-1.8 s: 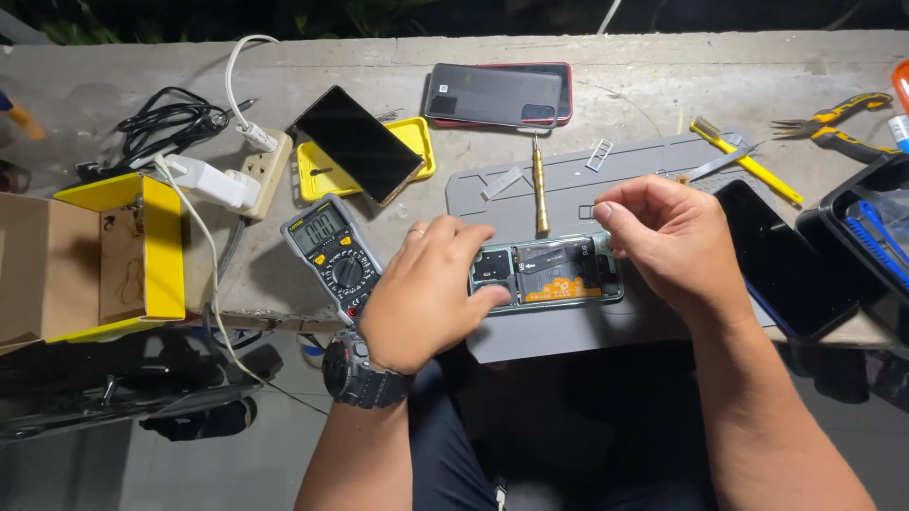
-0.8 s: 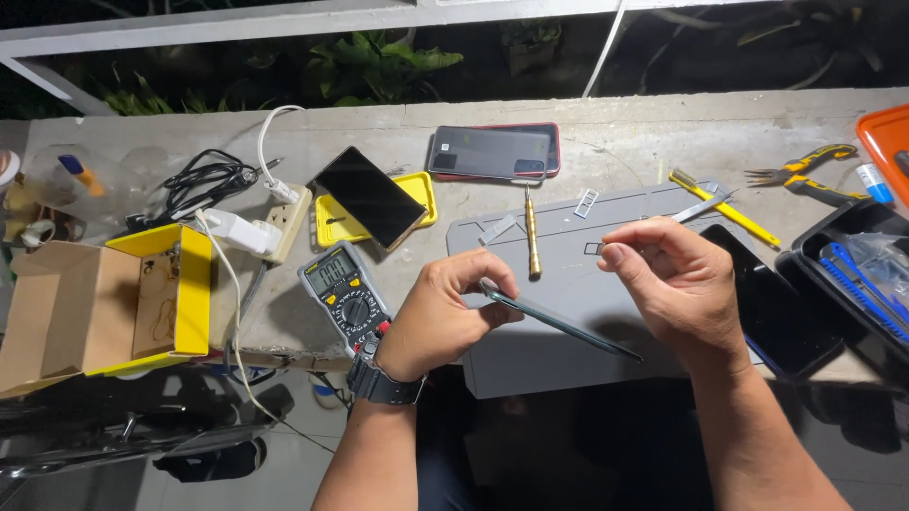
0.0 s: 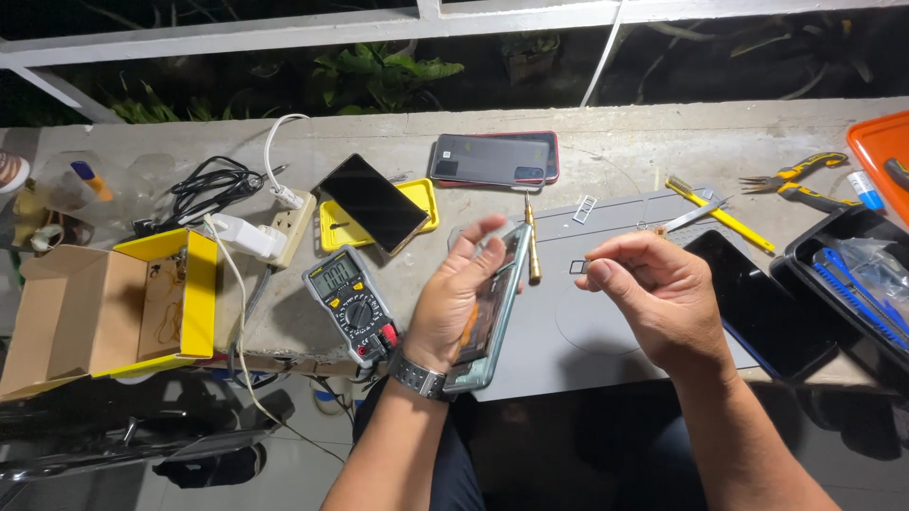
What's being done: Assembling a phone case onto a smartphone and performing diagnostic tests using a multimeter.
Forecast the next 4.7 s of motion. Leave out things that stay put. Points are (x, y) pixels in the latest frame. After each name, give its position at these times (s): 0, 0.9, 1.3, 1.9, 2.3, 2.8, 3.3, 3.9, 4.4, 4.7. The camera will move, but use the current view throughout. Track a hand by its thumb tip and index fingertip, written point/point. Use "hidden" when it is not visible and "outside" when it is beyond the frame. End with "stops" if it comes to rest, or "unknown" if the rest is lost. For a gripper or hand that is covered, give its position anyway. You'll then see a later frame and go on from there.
teal smartphone: (491, 308) (580, 260) (554, 258) (471, 247) (474, 252) (475, 252) (484, 255) (477, 254) (459, 252) (446, 253)
small dark SIM tray: (579, 267) (627, 182) (596, 220) (556, 272) (545, 296) (549, 294) (544, 302) hidden hidden hidden
left hand: (499, 244)/(498, 226) (528, 250)/(619, 306) (590, 273)/(588, 248) (479, 230)/(470, 236) (482, 240)/(469, 240) (482, 242)/(475, 242) (505, 244)/(496, 235) (494, 245)/(491, 238) (477, 235)/(469, 234) (450, 231)/(445, 227)
right hand: (591, 268)/(589, 256) (647, 189)/(647, 184) (617, 205)/(618, 201) (570, 265)/(568, 266) (557, 289)/(555, 290) (561, 288)/(560, 287) (554, 308)/(545, 309) (536, 302)/(530, 286) (544, 283)/(536, 271) (521, 301)/(511, 271)

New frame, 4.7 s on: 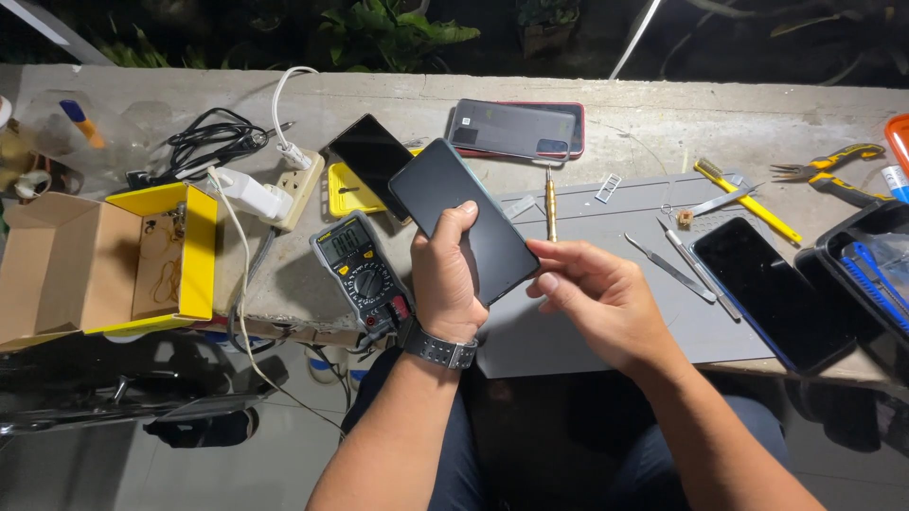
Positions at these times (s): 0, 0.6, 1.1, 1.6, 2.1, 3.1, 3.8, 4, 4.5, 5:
teal smartphone: (466, 223) (471, 227) (467, 226) (551, 214) (583, 213) (482, 231) (568, 285) (588, 294) (581, 294) (584, 301)
phone back cover: (513, 129) (513, 129) (513, 129) (513, 129) (513, 129) (541, 86) (595, 300) (592, 297) (582, 294) (585, 301)
left hand: (469, 200)/(462, 197) (484, 207)/(481, 204) (476, 206)/(472, 200) (523, 206)/(489, 167) (550, 249)/(556, 200) (409, 200)/(503, 182) (560, 238)/(633, 257) (592, 247)/(638, 266) (598, 298)/(618, 286) (601, 313)/(629, 290)
right hand: (539, 279)/(531, 246) (537, 270)/(532, 243) (540, 265)/(535, 241) (636, 225)/(625, 190) (663, 173)/(605, 194) (587, 97)/(574, 84) (600, 212)/(601, 197) (601, 205)/(603, 191) (583, 207)/(579, 193) (602, 205)/(581, 223)

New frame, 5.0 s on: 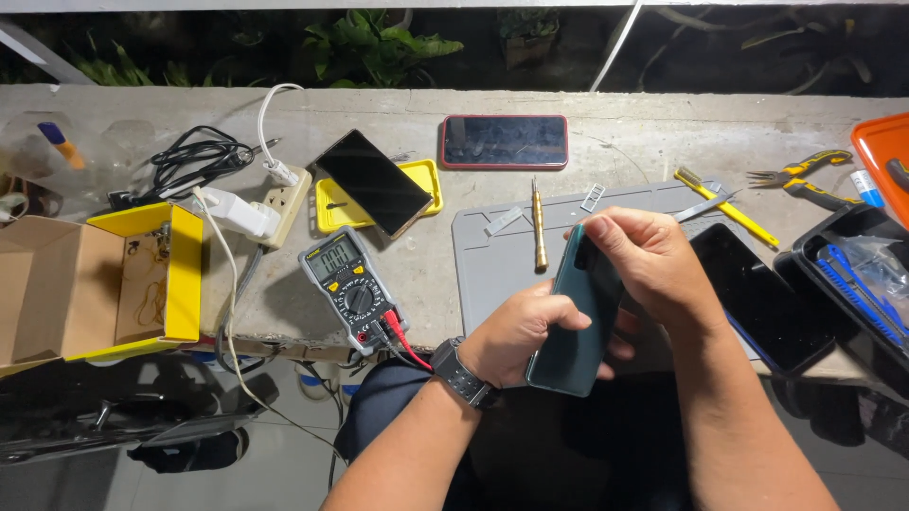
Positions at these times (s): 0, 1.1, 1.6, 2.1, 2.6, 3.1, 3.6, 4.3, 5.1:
teal smartphone: (574, 309) (550, 286) (473, 237) (464, 234) (499, 192) (504, 202) (522, 234) stops
phone back cover: (575, 309) (550, 286) (473, 237) (464, 234) hidden hidden hidden hidden hidden
left hand: (591, 321)/(618, 297) (559, 239)/(571, 273) (452, 207)/(478, 197) (455, 204)/(474, 191) (458, 214)/(471, 197) (474, 226)/(483, 210) (488, 228)/(510, 252) (478, 229)/(508, 258) (479, 228)/(504, 261)
right hand: (589, 216)/(569, 233) (579, 219)/(572, 231) (518, 276)/(535, 308) (519, 280)/(521, 235) (563, 239)/(541, 217) (559, 240)/(537, 234) (565, 232)/(568, 277) (562, 233)/(567, 283) (559, 233)/(564, 284)

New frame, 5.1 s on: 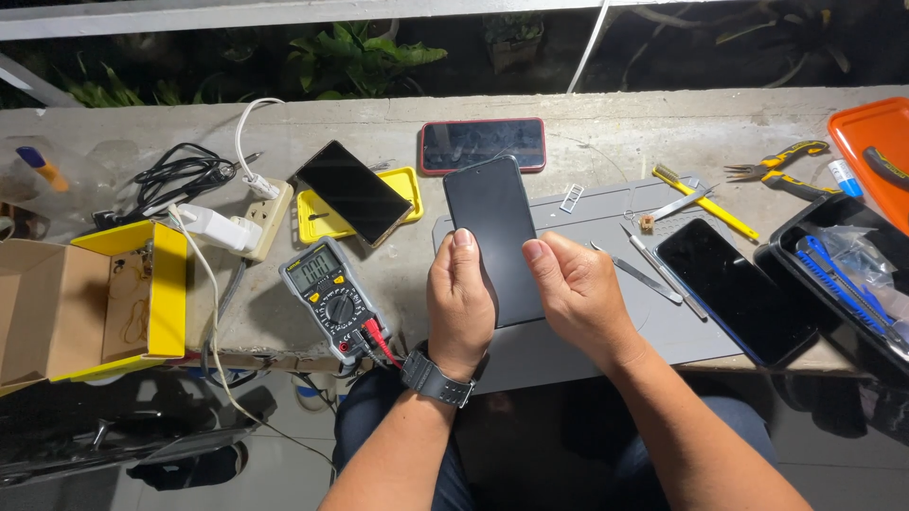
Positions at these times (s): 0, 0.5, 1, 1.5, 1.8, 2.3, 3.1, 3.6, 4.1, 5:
teal smartphone: (496, 241) (506, 245) (505, 244) (507, 244) (509, 244) (508, 244) (475, 229) (478, 230) stops
left hand: (456, 235)/(483, 267) (465, 235)/(492, 271) (465, 235)/(490, 273) (467, 236)/(495, 269) (468, 237)/(495, 270) (466, 234)/(493, 270) (423, 226)/(462, 248) (431, 227)/(466, 253) (430, 230)/(468, 253) (439, 231)/(472, 253)
right hand: (535, 238)/(544, 288) (545, 234)/(552, 287) (543, 233)/(552, 286) (544, 235)/(561, 289) (544, 235)/(565, 289) (539, 238)/(576, 291) (576, 212)/(571, 248) (539, 249)/(535, 242) (542, 266)/(525, 265) (533, 266)/(525, 267)

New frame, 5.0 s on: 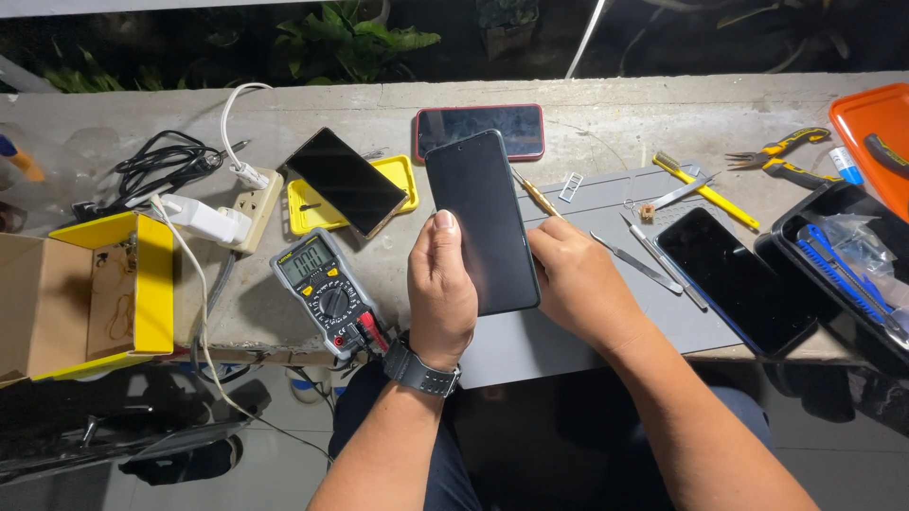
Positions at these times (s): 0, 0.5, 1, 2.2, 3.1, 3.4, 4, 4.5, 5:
teal smartphone: (483, 223) (484, 223) (485, 223) (468, 213) (428, 236) (460, 232) (521, 230) (544, 217) (543, 215)
black phone with gold frame: (347, 182) (347, 182) (347, 182) (347, 182) (347, 182) (347, 182) (347, 182) (347, 182) (310, 153)
left hand: (438, 222)/(472, 244) (439, 223)/(473, 247) (439, 222)/(473, 246) (415, 213)/(445, 224) (438, 232)/(465, 225) (432, 220)/(447, 204) (490, 219)/(496, 203) (496, 225)/(502, 246) (385, 161)/(354, 155)
right hand: (534, 257)/(526, 258) (540, 258)/(532, 268) (541, 257)/(531, 267) (541, 245)/(526, 240) (579, 205)/(570, 195) (544, 225)/(525, 219) (556, 224)/(545, 232) (568, 202)/(550, 187) (568, 206)/(559, 211)

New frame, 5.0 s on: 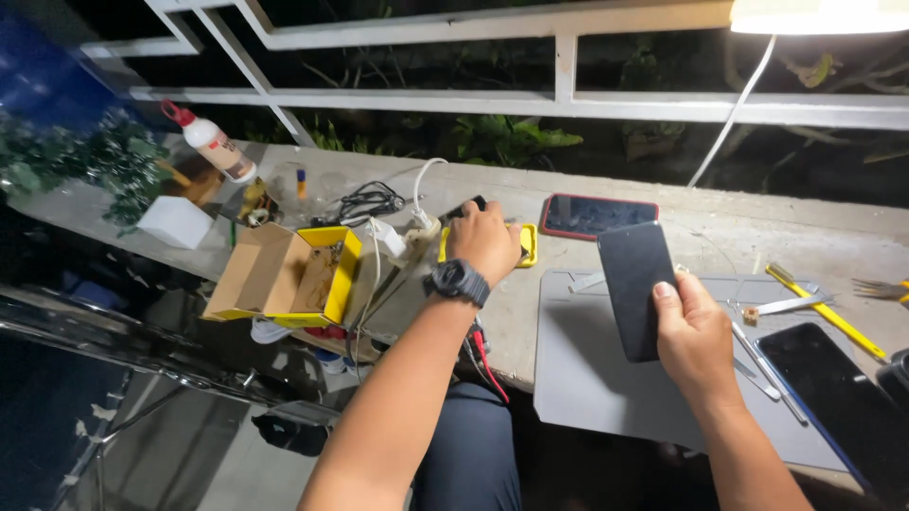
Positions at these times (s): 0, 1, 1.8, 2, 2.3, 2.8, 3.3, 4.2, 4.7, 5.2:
teal smartphone: (641, 291) (674, 279) (680, 281) (670, 280) (656, 284) (655, 284) (704, 269) (703, 290) (748, 280) (744, 280)
yellow phone case: (524, 246) (524, 246) (524, 246) (524, 246) (460, 219) (467, 222) (591, 289) (655, 289) (664, 322) (666, 250)
black phone with gold frame: (466, 210) (599, 191) (589, 218) stops
left hand: (517, 225)/(495, 218) (617, 225)/(609, 179) (546, 251)/(542, 244) (526, 274)/(521, 268) (521, 278)/(518, 279) (522, 273)/(518, 273) (605, 365)/(608, 372) (545, 309)/(548, 285) (609, 363)/(622, 318) (590, 312)/(603, 294)
right hand: (664, 288)/(656, 291) (697, 271)/(693, 257) (699, 274)/(697, 260) (691, 279)/(685, 269) (677, 282)/(669, 286) (677, 282)/(674, 297) (726, 270)/(712, 269) (725, 280)/(704, 259) (741, 290)/(678, 258) (743, 287)/(681, 260)

